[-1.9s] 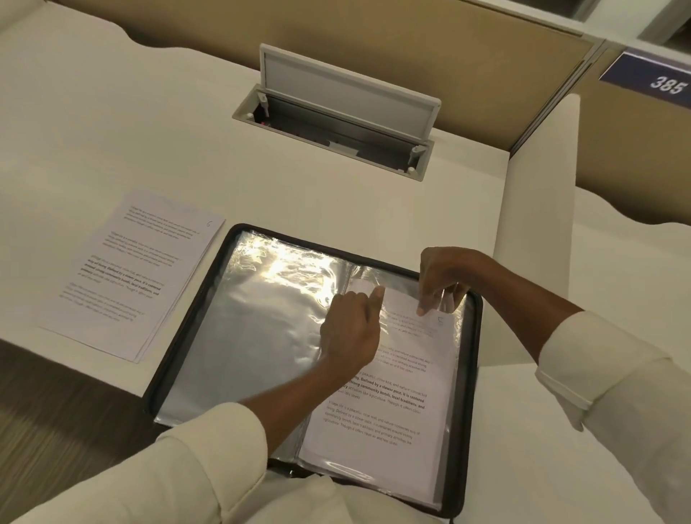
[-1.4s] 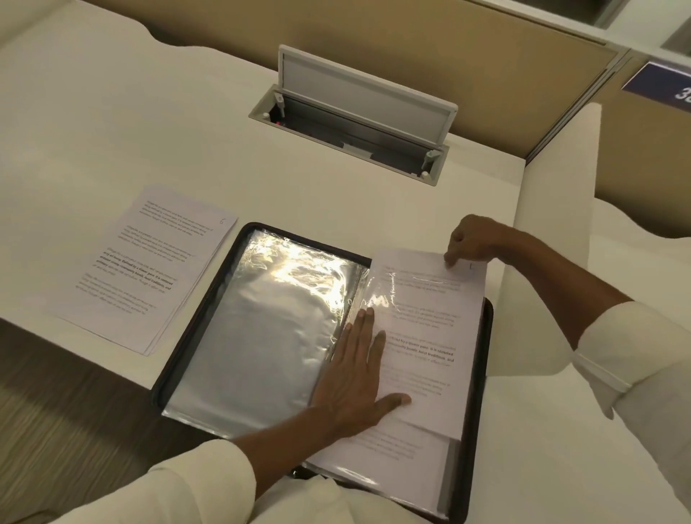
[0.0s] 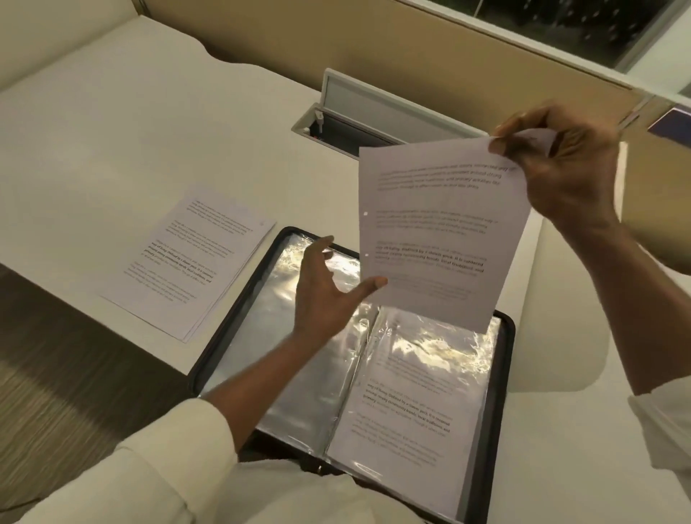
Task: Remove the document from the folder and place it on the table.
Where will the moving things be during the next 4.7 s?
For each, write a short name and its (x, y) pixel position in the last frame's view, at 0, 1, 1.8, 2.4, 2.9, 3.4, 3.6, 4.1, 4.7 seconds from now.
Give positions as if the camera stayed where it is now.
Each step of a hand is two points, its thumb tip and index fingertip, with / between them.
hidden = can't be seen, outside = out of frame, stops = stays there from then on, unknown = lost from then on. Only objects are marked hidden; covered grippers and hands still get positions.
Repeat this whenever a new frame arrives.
printed paper sheet: (437, 232) (200, 245) (203, 263) (189, 259) stops
clear plastic sleeve: (419, 405) (419, 405) (419, 405) (419, 405) (419, 405) (427, 390) (425, 389) (429, 393) (341, 345)
left hand: (383, 276)/(332, 240) (159, 223)/(145, 233) (163, 249)/(138, 231) (344, 343)/(337, 310) (383, 367)/(372, 317) (385, 370)/(371, 321) (386, 371)/(371, 324) (434, 360)/(404, 351) (328, 321)/(337, 322)
right hand: (499, 135)/(502, 136) (229, 259)/(238, 256) (220, 271)/(242, 285) (369, 327)/(377, 320) (425, 363)/(482, 338) (438, 357)/(474, 324) (455, 364)/(487, 342) (427, 405)/(426, 387) (389, 408)/(386, 355)

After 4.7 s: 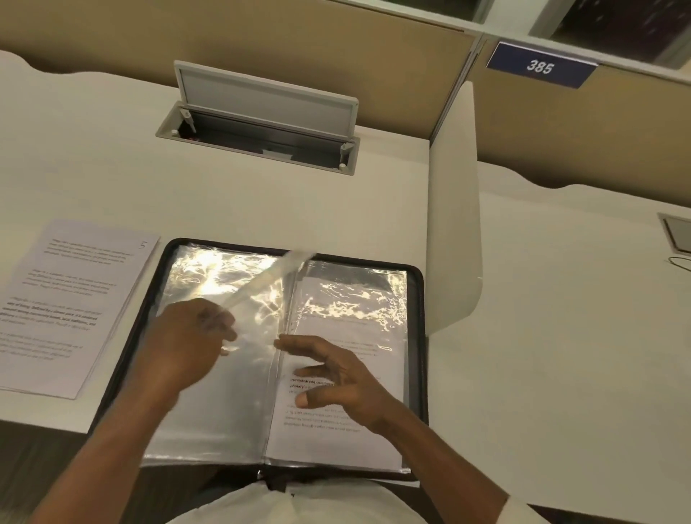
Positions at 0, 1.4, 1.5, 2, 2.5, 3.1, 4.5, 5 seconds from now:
printed paper sheet: (343, 370) (343, 370) (343, 370) (343, 370) (343, 370) (349, 366) (358, 198) (328, 173)
clear plastic sleeve: (232, 346) (206, 352) stops
left hand: (220, 326)/(230, 323) (254, 300)/(229, 323) (295, 287)/(274, 323) (329, 288)/(327, 291) (318, 284)/(324, 287) (334, 334)/(307, 317) (354, 395)/(318, 335) (301, 300)/(270, 282)
right hand: (298, 391)/(289, 340) (357, 294)/(362, 290) (347, 297)/(357, 289) (330, 289)/(344, 281) (342, 262)/(350, 270) (364, 300)/(369, 284) (388, 117)/(386, 109) (346, 84)/(346, 83)

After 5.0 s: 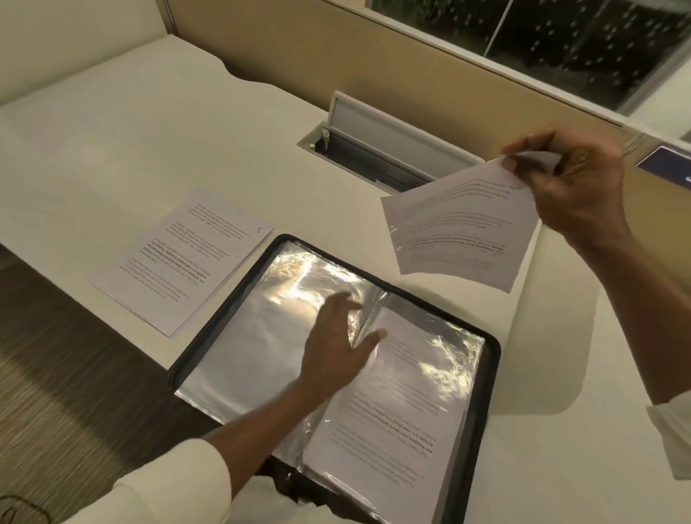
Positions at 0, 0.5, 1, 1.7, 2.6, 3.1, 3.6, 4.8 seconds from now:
printed paper sheet: (464, 227) (324, 248) (195, 241) (193, 262) (186, 259) stops
clear plastic sleeve: (397, 402) (397, 402) (397, 402) (397, 402) (397, 402) (395, 401) (399, 402) (286, 341)
left hand: (386, 330)/(361, 301) (282, 259)/(282, 245) (162, 228)/(160, 227) (167, 244)/(154, 241) (318, 341)/(317, 320) (364, 406)/(370, 367) (407, 371)/(382, 367) (289, 293)/(288, 298)
right hand: (510, 155)/(508, 153) (383, 160)/(396, 141) (242, 252)/(246, 246) (220, 269)/(234, 269) (353, 358)/(380, 347) (403, 388)/(463, 407) (400, 409)/(437, 381) (430, 365)/(447, 357)

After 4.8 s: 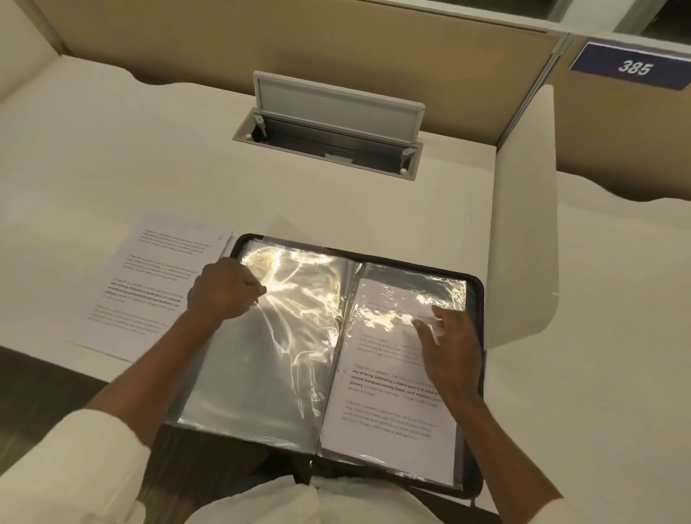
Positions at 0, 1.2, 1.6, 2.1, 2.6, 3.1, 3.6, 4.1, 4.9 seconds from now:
printed paper sheet: (394, 378) (394, 378) (394, 378) (394, 378) (394, 378) (406, 374) (414, 341) (419, 264) (407, 164)
clear plastic sleeve: (397, 370) (399, 369) (400, 368) (400, 363) (400, 359) (401, 355) (399, 353) (395, 353) (255, 301)
left hand: (261, 292)/(261, 298) (366, 296)/(354, 309) (403, 268)/(400, 304) (395, 265)/(400, 292) (392, 274)/(402, 294) (396, 319)/(374, 307) (408, 364)/(369, 310) (407, 368)/(373, 318) (388, 323)/(361, 290)
right hand: (418, 321)/(432, 308) (412, 304)/(435, 288) (420, 301)/(426, 305) (408, 260)/(424, 254) (420, 283)/(411, 283) (411, 299)/(430, 287) (427, 269)/(434, 265) (429, 197)/(439, 193) (423, 82)/(436, 90)

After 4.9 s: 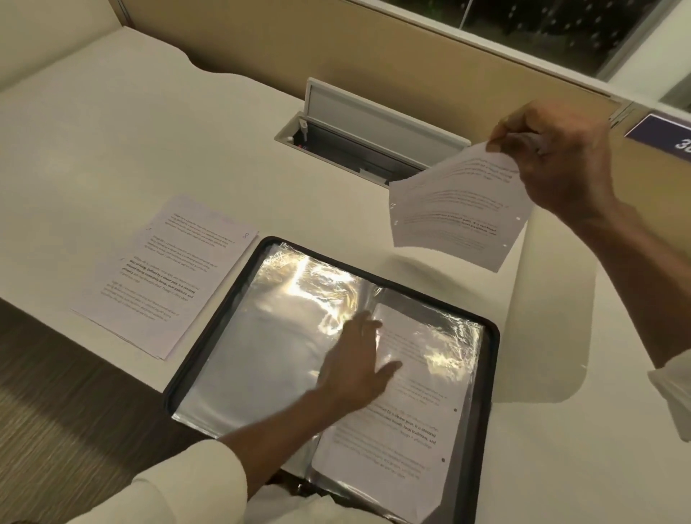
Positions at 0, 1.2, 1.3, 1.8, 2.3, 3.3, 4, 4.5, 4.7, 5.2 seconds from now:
printed paper sheet: (462, 211) (181, 263) (173, 266) (182, 279) (168, 273) stops
clear plastic sleeve: (399, 402) (399, 402) (399, 402) (399, 402) (399, 402) (403, 407) (409, 407) (408, 400) (376, 386) (290, 339)
left hand: (402, 358)/(379, 317) (135, 237)/(128, 247) (131, 242)/(122, 251) (140, 255)/(123, 252) (208, 276)/(202, 260) (374, 401)/(374, 341) (372, 406)/(376, 354) (436, 356)/(404, 378) (376, 333)/(373, 349) (279, 283)/(269, 296)
right hand: (493, 132)/(503, 141) (215, 261)/(226, 254) (203, 262)/(223, 256) (204, 274)/(237, 251) (247, 286)/(258, 276) (408, 379)/(472, 392) (452, 405)/(483, 387) (410, 385)/(415, 385) (375, 359)/(376, 365) (410, 367)/(433, 360)

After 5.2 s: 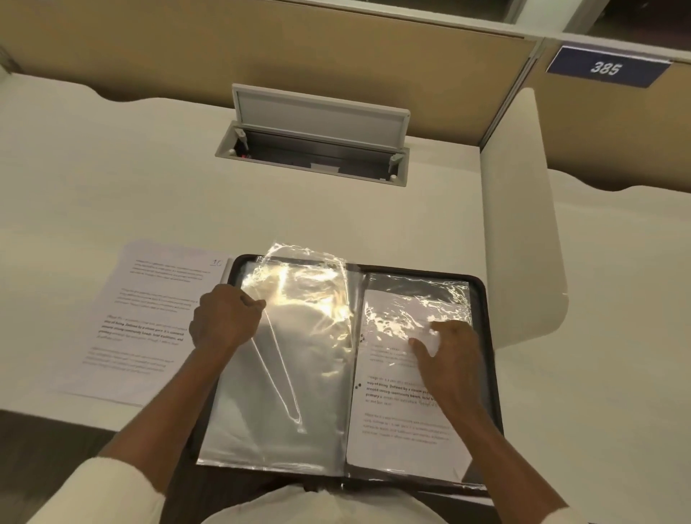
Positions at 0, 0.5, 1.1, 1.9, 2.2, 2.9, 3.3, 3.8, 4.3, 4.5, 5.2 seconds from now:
printed paper sheet: (408, 384) (408, 384) (408, 384) (408, 384) (408, 384) (408, 384) (408, 384) (416, 371) (423, 315) (420, 277) (407, 165)
clear plastic sleeve: (292, 351) (283, 365) (282, 359) stops
clear plastic sleeve: (412, 376) (412, 376) (411, 375) (413, 378) (411, 376) (413, 374) (418, 372) (419, 367) stops
left hand: (264, 300)/(258, 316) (253, 321)/(228, 327) (325, 315)/(308, 325) (388, 293)/(389, 299) (392, 306)/(387, 310) (421, 288)/(413, 294) (426, 280)/(422, 302) (408, 346)/(369, 315) (419, 377)/(370, 316) (419, 378)/(369, 318) (410, 357)/(369, 312)
right hand: (412, 342)/(431, 328) (420, 345)/(472, 332) (428, 341)/(466, 330) (418, 342)/(420, 328) (420, 342)/(421, 330) (414, 282)/(405, 278) (427, 291)/(428, 278) (433, 305)/(440, 289) (429, 247)/(438, 242) (429, 216)/(438, 212) (431, 85)/(439, 86)

